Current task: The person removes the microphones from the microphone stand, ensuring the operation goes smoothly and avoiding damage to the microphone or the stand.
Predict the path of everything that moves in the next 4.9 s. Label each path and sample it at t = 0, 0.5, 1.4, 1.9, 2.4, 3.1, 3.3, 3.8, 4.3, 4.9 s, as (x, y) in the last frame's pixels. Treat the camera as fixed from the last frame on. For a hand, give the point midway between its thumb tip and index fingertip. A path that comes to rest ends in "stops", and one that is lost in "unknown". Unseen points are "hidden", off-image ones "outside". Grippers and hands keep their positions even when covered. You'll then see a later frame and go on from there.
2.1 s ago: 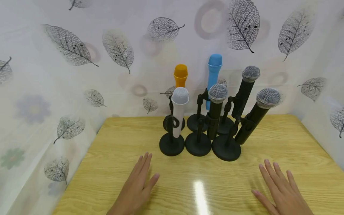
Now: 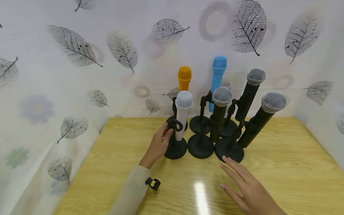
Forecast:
white microphone: (182, 115) (184, 119) (193, 131) (200, 136) (205, 139) stops
black microphone stand: (174, 139) (174, 145) (181, 158) (185, 164) (189, 167) stops
left hand: (173, 126) (174, 133) (180, 149) (186, 153) (190, 157) (194, 150) (193, 151) (193, 152) (196, 150) (196, 150)
right hand: (221, 176) (217, 175) (215, 169) (211, 160) (207, 150) (205, 147) (204, 147) (204, 145) stops

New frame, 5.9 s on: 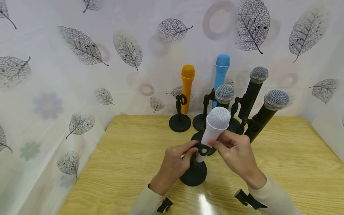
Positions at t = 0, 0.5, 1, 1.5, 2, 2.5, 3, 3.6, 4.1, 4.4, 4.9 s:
white microphone: (211, 133) (213, 129) (215, 125) (218, 120) (237, 109) (254, 106) (258, 113) (264, 124) (277, 130) (286, 135) (295, 142)
black microphone stand: (193, 164) (193, 165) (193, 165) (193, 165) (194, 165) (193, 165) (194, 165) (193, 164) (187, 163) (181, 159) (171, 155)
left hand: (198, 147) (198, 147) (199, 147) (199, 147) (198, 147) (199, 147) (198, 147) (197, 157) (191, 158) (184, 155) (172, 150)

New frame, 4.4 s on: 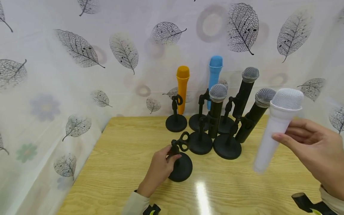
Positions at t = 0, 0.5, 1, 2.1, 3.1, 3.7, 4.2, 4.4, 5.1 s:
white microphone: (276, 130) (284, 137) (284, 141) (274, 153) (262, 159) (261, 160) (260, 160) (260, 160) (259, 157)
black microphone stand: (177, 158) (168, 154) (161, 148) (152, 136) (148, 128) (147, 126) stops
left hand: (180, 154) (168, 149) (161, 143) (152, 130) (148, 122) (146, 119) (146, 120) (145, 126) (157, 137)
right hand: (277, 127) (287, 130) (285, 132) (274, 142) (260, 150) (259, 150) (258, 150) (259, 149) (262, 141)

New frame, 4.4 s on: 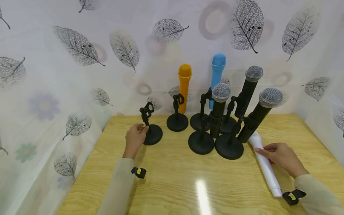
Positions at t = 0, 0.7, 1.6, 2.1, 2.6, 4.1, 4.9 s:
orange microphone: (184, 88) (184, 88) (184, 88) (184, 88) (184, 88) (184, 95) (183, 102)
black microphone stand: (177, 113) (177, 113) (177, 113) (177, 113) (177, 113) (176, 123) (175, 131)
left hand: (146, 125) (158, 137) (175, 116) (179, 109) (178, 113) (177, 126) (176, 135)
right hand: (262, 149) (265, 142) (231, 165) (228, 168) (227, 170) (221, 168) (219, 166)

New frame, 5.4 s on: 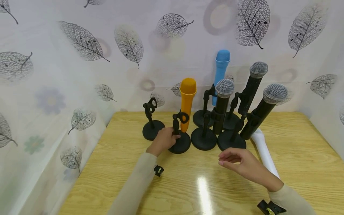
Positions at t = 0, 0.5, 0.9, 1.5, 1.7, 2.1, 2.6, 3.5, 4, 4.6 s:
orange microphone: (187, 104) (189, 110) (193, 114) (199, 119) (201, 121) (205, 124) (210, 127) (218, 131) stops
black microphone stand: (177, 133) (179, 140) (182, 144) (186, 150) (188, 152) (191, 155) (194, 158) (200, 161) stops
left hand: (179, 138) (180, 144) (183, 148) (187, 153) (189, 155) (192, 157) (195, 160) (201, 161) (202, 153) (208, 144)
right hand: (220, 160) (217, 159) (215, 156) (215, 151) (215, 149) (214, 143) (213, 138) (214, 137) stops

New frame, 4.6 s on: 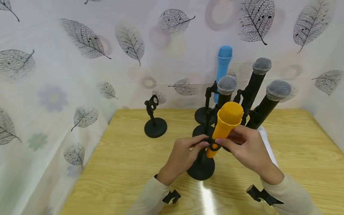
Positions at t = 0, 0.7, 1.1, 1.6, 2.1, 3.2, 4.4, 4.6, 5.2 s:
orange microphone: (222, 128) (225, 128) (226, 125) (228, 122) (232, 118) (245, 110) (267, 102) (276, 102) (285, 110)
left hand: (209, 142) (210, 143) (209, 143) (210, 143) (210, 144) (210, 144) (210, 143) (210, 143) (209, 149)
right hand: (218, 136) (221, 133) (222, 132) (225, 129) (227, 126) (238, 118) (256, 108) (264, 107) (276, 114)

